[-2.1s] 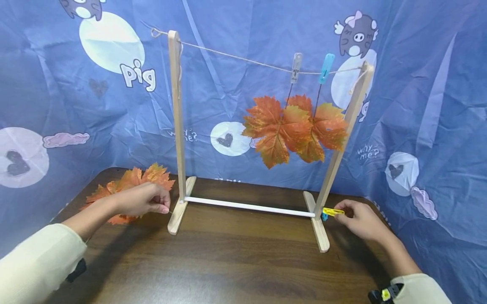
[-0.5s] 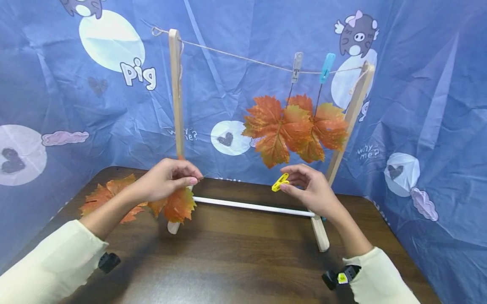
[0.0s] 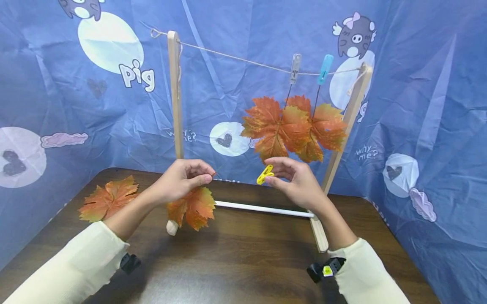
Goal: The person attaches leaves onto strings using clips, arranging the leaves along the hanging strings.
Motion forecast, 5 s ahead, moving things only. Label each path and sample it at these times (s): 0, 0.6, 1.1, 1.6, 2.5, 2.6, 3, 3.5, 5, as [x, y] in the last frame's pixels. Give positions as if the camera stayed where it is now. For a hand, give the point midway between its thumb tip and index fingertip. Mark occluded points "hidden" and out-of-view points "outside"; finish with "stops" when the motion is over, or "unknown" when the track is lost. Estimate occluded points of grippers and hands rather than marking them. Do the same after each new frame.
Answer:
yellow clothespin: [265, 175] [260, 153] [261, 135] [263, 115] [267, 75] [268, 68] [272, 52] [266, 59] [260, 69]
orange maple leaf: [191, 204] [207, 197] [215, 189] [221, 178] [224, 157] [224, 154] [227, 148] [230, 142] [245, 133]
left hand: [213, 177] [223, 166] [228, 155] [234, 142] [235, 118] [236, 114] [239, 106] [242, 100] [252, 91]
right hand: [262, 171] [256, 150] [257, 131] [257, 112] [260, 72] [262, 66] [267, 50] [262, 53] [256, 61]

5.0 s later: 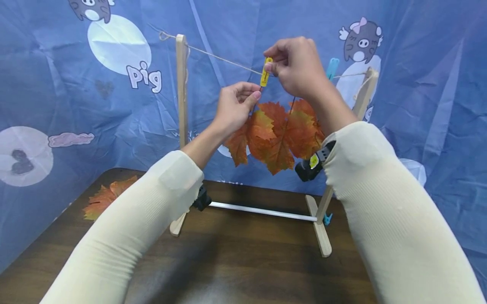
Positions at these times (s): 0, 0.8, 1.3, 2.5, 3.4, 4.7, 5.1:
orange maple leaf: [110, 197] [110, 197] [110, 197] [110, 197] [110, 197] [110, 197] [131, 201]
left hand: [258, 94] [260, 93] [258, 94] [229, 121] [177, 161] [121, 209] [121, 214]
right hand: [262, 64] [261, 65] [263, 63] [309, 62] [382, 135] [334, 208] [326, 214]

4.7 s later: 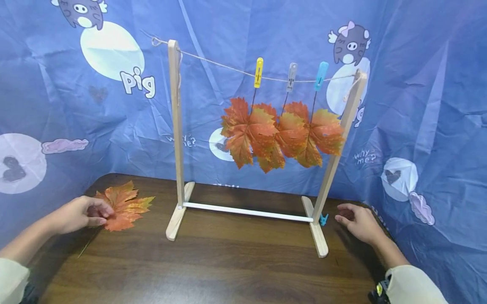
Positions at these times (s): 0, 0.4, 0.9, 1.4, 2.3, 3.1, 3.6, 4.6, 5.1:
blue clothespin: [324, 220] [324, 220] [323, 221] [329, 223] [328, 221] [328, 222] [329, 223] [302, 221] [284, 208]
orange maple leaf: [122, 206] [123, 206] [129, 203] [131, 204] [136, 205] [138, 207] [134, 214] [137, 229] [153, 231]
left hand: [116, 216] [116, 220] [127, 217] [130, 224] [152, 233] [157, 230] [159, 226] [176, 214] [188, 203]
right hand: [330, 209] [322, 215] [317, 215] [322, 222] [320, 217] [320, 219] [319, 220] [296, 218] [277, 204]

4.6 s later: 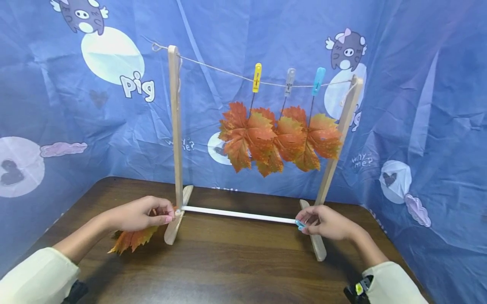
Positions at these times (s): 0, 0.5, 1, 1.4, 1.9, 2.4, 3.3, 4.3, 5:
blue clothespin: [300, 225] [282, 212] [270, 194] [263, 175] [254, 155] [249, 128] [235, 73] [228, 60] [229, 62]
orange maple leaf: [135, 233] [151, 235] [176, 226] [186, 214] [201, 197] [208, 174] [222, 142] [219, 138] [218, 138]
left hand: [174, 218] [187, 207] [198, 191] [204, 175] [213, 157] [216, 132] [222, 102] stops
right hand: [295, 222] [276, 208] [265, 189] [257, 171] [250, 151] [245, 126] [233, 68] [227, 54] [230, 56]

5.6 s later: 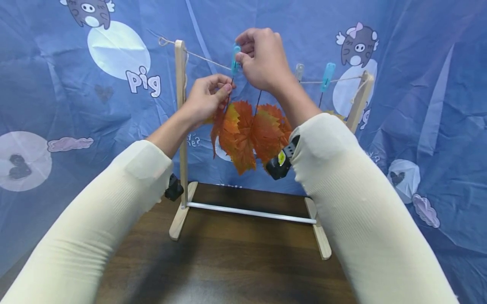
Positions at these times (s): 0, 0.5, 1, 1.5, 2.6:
right hand: [235, 53] [235, 56] [236, 58] [237, 57] [251, 65]

